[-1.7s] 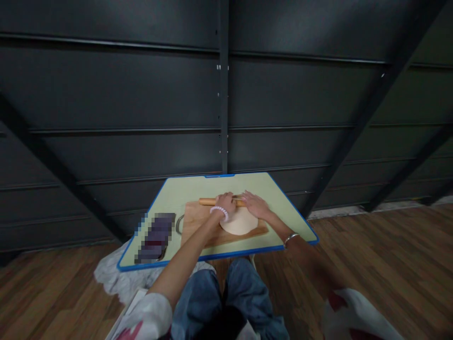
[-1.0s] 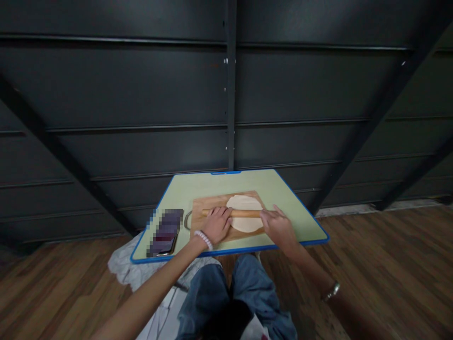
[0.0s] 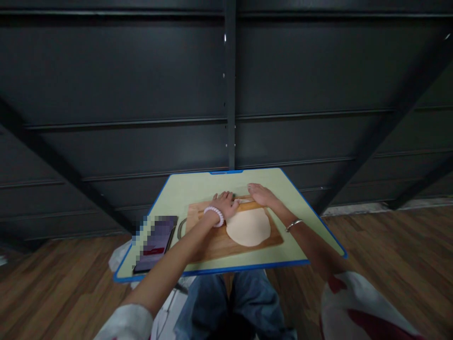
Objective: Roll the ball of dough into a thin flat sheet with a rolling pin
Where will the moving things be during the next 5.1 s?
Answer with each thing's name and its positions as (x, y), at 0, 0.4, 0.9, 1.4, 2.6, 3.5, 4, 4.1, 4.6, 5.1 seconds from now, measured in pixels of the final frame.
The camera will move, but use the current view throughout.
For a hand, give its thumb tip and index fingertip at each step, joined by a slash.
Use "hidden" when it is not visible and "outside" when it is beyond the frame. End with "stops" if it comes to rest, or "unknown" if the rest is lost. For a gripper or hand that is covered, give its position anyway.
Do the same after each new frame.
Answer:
wooden rolling pin: (234, 201) (238, 217) (236, 234) (236, 229) (232, 229) (243, 216) (249, 207) (249, 207) (247, 207) (240, 215)
left hand: (239, 201)/(235, 197) (243, 218)/(239, 207) (246, 249)/(241, 225) (243, 250)/(233, 228) (228, 243)/(226, 224) (248, 217)/(247, 203) (253, 197)/(251, 193) (252, 194)/(251, 193) (250, 198)/(250, 193) (240, 213)/(241, 203)
right hand: (250, 190)/(247, 188) (258, 211)/(253, 203) (259, 223)/(252, 213) (239, 212)/(235, 201) (240, 220)/(237, 214) (256, 221)/(261, 209) (262, 203)/(261, 198) (262, 202)/(262, 199) (255, 214)/(250, 203) (255, 228)/(244, 215)

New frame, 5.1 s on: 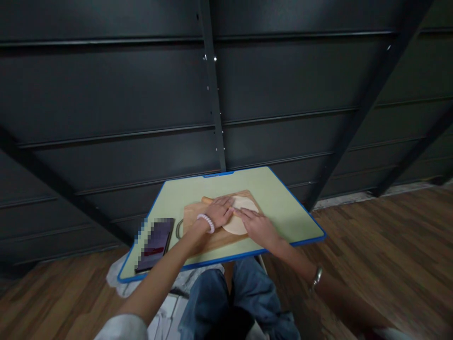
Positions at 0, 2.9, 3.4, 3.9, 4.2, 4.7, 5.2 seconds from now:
wooden rolling pin: (231, 211) hidden hidden hidden (223, 220) (222, 222) (215, 217)
flat sheet of pale dough: (239, 215) (235, 207) (221, 217) stops
left hand: (232, 209)/(233, 200) (221, 180)/(226, 181) (201, 213)/(203, 211) (186, 217)/(191, 207) (202, 220)/(204, 208) (204, 223)/(201, 212) (198, 206)/(197, 202)

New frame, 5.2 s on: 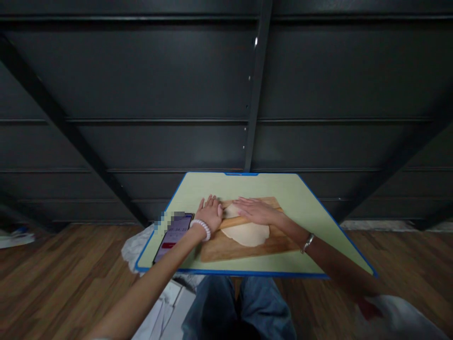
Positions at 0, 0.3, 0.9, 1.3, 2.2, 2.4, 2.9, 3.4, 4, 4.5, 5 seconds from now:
wooden rolling pin: (237, 221) (243, 224) (252, 234) (249, 220) (245, 212) (245, 210) (243, 205) (244, 204) (247, 215) (251, 229) (255, 220)
left hand: (221, 206)/(218, 201) (225, 218)/(222, 206) (243, 237)/(232, 218) (245, 212)/(237, 203) (237, 201)/(233, 199) (239, 204)/(233, 205) (237, 191)/(230, 198) (235, 191)/(230, 198) (239, 209)/(237, 204) (239, 233)/(242, 216) (253, 213)/(255, 207)
right hand: (239, 212)/(233, 204) (243, 214)/(239, 202) (255, 239)/(250, 220) (248, 211)/(246, 202) (243, 203)/(242, 202) (243, 204)/(243, 204) (242, 193)/(242, 193) (240, 188)/(243, 193) (248, 209)/(247, 201) (257, 242)/(253, 226) (260, 230)/(263, 214)

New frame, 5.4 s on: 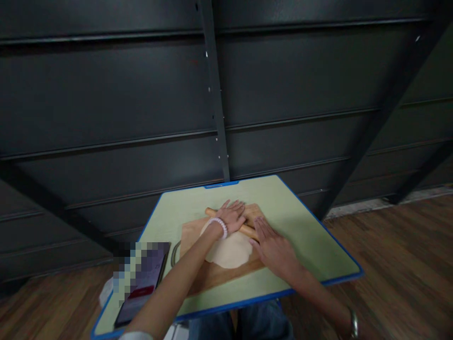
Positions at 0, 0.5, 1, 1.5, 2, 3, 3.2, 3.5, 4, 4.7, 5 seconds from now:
wooden rolling pin: (241, 228) (245, 221) (242, 228) (238, 241) (236, 233) (243, 241) (242, 238) (241, 229) (238, 217) (238, 237) (236, 244)
left hand: (245, 216)/(245, 208) (251, 201)/(250, 196) (242, 216)/(244, 204) (233, 240)/(233, 225) (239, 229)/(238, 218) (242, 244)/(244, 227) (242, 242)/(244, 224) (244, 226)/(244, 214) (243, 206)/(239, 197) (240, 242)/(241, 227) (234, 252)/(236, 236)
right hand: (252, 239)/(253, 221) (255, 225)/(254, 214) (253, 239)/(256, 223) (244, 270)/(245, 249) (251, 252)/(251, 229) (254, 272)/(261, 248) (254, 264)/(260, 239) (258, 239)/(257, 219) (251, 208)/(254, 198) (266, 259)/(255, 242) (265, 278)/(254, 255)

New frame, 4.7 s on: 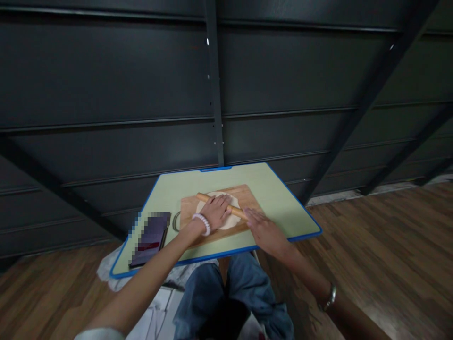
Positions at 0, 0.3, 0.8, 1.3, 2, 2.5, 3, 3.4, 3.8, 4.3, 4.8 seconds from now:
wooden rolling pin: (229, 208) (228, 212) (226, 214) (224, 218) (225, 222) (222, 223) (216, 218) (212, 217) (220, 224) (225, 229) (216, 213)
left hand: (231, 212)/(232, 202) (225, 219)/(228, 207) (221, 223)/(227, 210) (222, 219)/(228, 214) (206, 228)/(214, 218) (208, 239)/(212, 228) (205, 234)/(203, 221) (207, 228)/(198, 215) (208, 248)/(211, 227) (219, 257)/(218, 237) (204, 217)/(195, 207)
right hand: (251, 223)/(243, 211) (249, 236)/(241, 220) (246, 226)/(248, 211) (253, 250)/(242, 229) (250, 230)/(240, 220) (242, 211)/(233, 207) (212, 213)/(203, 207) (207, 205)/(201, 199) (224, 219)/(215, 210) (239, 230)/(226, 220) (205, 211)/(200, 202)

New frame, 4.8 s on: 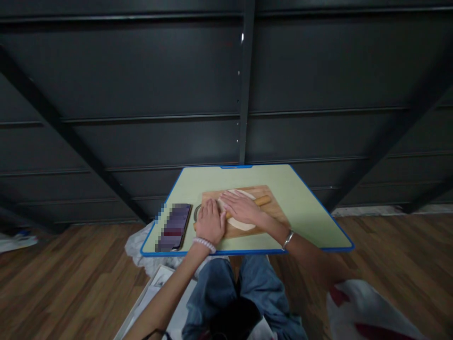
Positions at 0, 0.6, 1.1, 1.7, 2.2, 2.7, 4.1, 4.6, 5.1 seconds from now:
wooden rolling pin: (236, 211) (234, 205) (236, 206) (236, 203) (236, 198) (234, 199) (238, 201) (237, 197) (236, 192)
left hand: (224, 213)/(215, 201) (221, 195)/(219, 194) (219, 188)/(217, 192) (221, 181)/(218, 186) (221, 177)/(217, 183) (225, 189)/(223, 191) (233, 191)/(229, 193) (234, 184)/(228, 191) (236, 176)/(228, 184)
right hand: (225, 207)/(221, 198) (222, 194)/(222, 194) (222, 195)/(221, 194) (221, 203)/(226, 194) (224, 199)/(225, 191) (225, 202)/(226, 193) (238, 193)/(240, 192) (237, 188)/(240, 190) (237, 181)/(240, 184)

